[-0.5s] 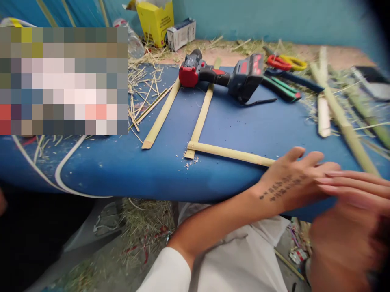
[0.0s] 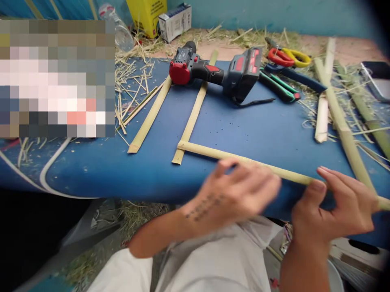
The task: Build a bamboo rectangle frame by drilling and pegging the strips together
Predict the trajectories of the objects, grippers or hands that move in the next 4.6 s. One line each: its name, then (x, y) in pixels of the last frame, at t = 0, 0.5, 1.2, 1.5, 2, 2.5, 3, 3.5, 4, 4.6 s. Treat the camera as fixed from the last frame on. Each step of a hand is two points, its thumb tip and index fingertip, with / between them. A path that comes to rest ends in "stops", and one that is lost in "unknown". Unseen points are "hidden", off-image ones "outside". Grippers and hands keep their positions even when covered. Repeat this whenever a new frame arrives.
green and black utility knife: (278, 85) (278, 85) (278, 85) (278, 85) (278, 85) (281, 86) (270, 132) (217, 176) (214, 178) (213, 181)
long bamboo strip: (282, 174) (289, 177) (291, 177) (291, 178) (289, 180) (285, 182) (276, 179) (287, 184) stops
left hand: (259, 190)/(274, 183) (185, 160)/(188, 145) (182, 158)/(184, 143) (179, 159)/(181, 150) (175, 155)/(180, 146) (175, 154)/(180, 148) stops
right hand: (311, 186)/(319, 168) (301, 185)/(308, 172) (299, 183)/(314, 173) (298, 183)/(311, 175) (296, 105)/(304, 96) (284, 96)/(300, 94) (277, 151)/(278, 122) (224, 188)/(220, 175) (222, 190)/(217, 179) (219, 194)/(213, 180)

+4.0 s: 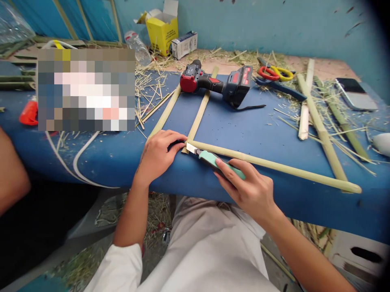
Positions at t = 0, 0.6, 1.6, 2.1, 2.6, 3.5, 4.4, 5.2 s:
right hand: (222, 174)/(218, 162) (220, 176)/(216, 163) (220, 177)/(219, 163) (218, 177)/(216, 165) stops

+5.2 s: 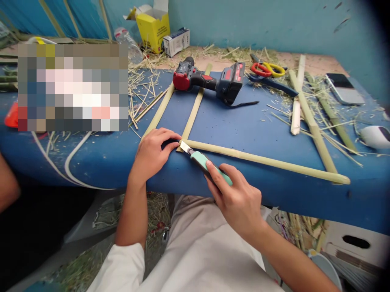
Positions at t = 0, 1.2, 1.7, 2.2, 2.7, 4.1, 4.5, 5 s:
green and black utility knife: (206, 164) (235, 153) (209, 167) (208, 166) (208, 168) (208, 166) (207, 169) (209, 169)
left hand: (178, 142)/(182, 139) (186, 153)/(188, 137) (176, 149)/(180, 127) (176, 148)/(176, 136) (173, 159)/(180, 151) stops
right hand: (212, 177)/(209, 163) (236, 162)/(241, 146) (215, 178)/(210, 165) stops

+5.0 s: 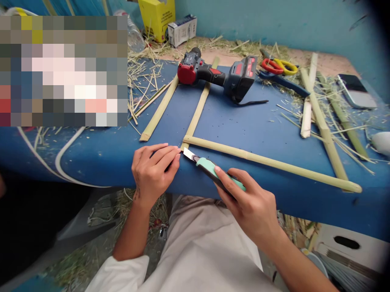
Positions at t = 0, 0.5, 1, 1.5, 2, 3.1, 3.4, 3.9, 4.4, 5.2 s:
green and black utility knife: (214, 172) (211, 170) (218, 171) (213, 170) (213, 172) (213, 170) (213, 169) (214, 171) (212, 170) (217, 164)
left hand: (176, 157)/(181, 152) (176, 156)/(181, 152) (176, 157)/(181, 152) (176, 157)/(182, 151) (176, 157)/(182, 151) (176, 157)/(181, 152) (176, 157)/(181, 152) (176, 157)/(181, 152) (176, 157)/(181, 152) (159, 156)/(163, 155)
right hand: (221, 182)/(217, 169) (220, 182)/(215, 167) (227, 183)/(224, 163) (220, 180)/(215, 163) (220, 176)/(215, 163) (221, 175)/(215, 162) (221, 171)/(215, 160) (224, 176)/(215, 164) (221, 173)/(216, 161) (226, 176)/(222, 158)

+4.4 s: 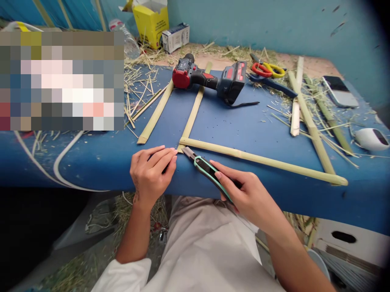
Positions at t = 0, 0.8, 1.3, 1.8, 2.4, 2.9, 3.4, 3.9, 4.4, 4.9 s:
green and black utility knife: (209, 170) (213, 164) (255, 157) (289, 164) (264, 104) stops
long bamboo strip: (263, 160) (263, 160) (263, 160) (263, 160) (263, 160) (256, 146) (246, 148) (240, 142) (253, 145) (270, 143)
short bamboo strip: (194, 109) (194, 108) (194, 108) (194, 108) (194, 108) (196, 100) (189, 118) (194, 106) (201, 104) (195, 104)
left hand: (173, 159)/(178, 153) (157, 158)/(160, 157) (140, 160)/(144, 180) (205, 177)/(218, 168) (202, 160)/(211, 141) (193, 137)/(200, 129) (177, 151)/(192, 135) (190, 146)/(194, 132) (200, 150)/(201, 129) (197, 146)/(199, 129)
right hand: (217, 172)/(211, 161) (221, 175)/(218, 158) (256, 165)/(264, 149) (291, 172)/(304, 159) (300, 143)/(328, 107) (318, 165)/(324, 152) (295, 157)/(307, 140) (302, 147)/(302, 139) (261, 153)/(260, 135) (257, 144)/(243, 137)

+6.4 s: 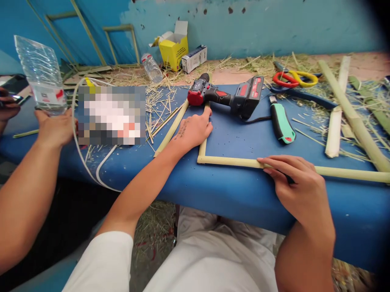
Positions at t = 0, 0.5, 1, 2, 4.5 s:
long bamboo strip: (292, 168) (296, 168) (290, 167) (286, 166) (284, 166)
left hand: (209, 123)/(209, 115) (211, 123)/(208, 115) (210, 121)/(207, 114) (210, 120)/(207, 114) (173, 108)/(170, 109)
right hand: (271, 167)/(258, 160) (262, 172)/(267, 154) (260, 169)/(262, 158) (262, 169)/(262, 160) unknown

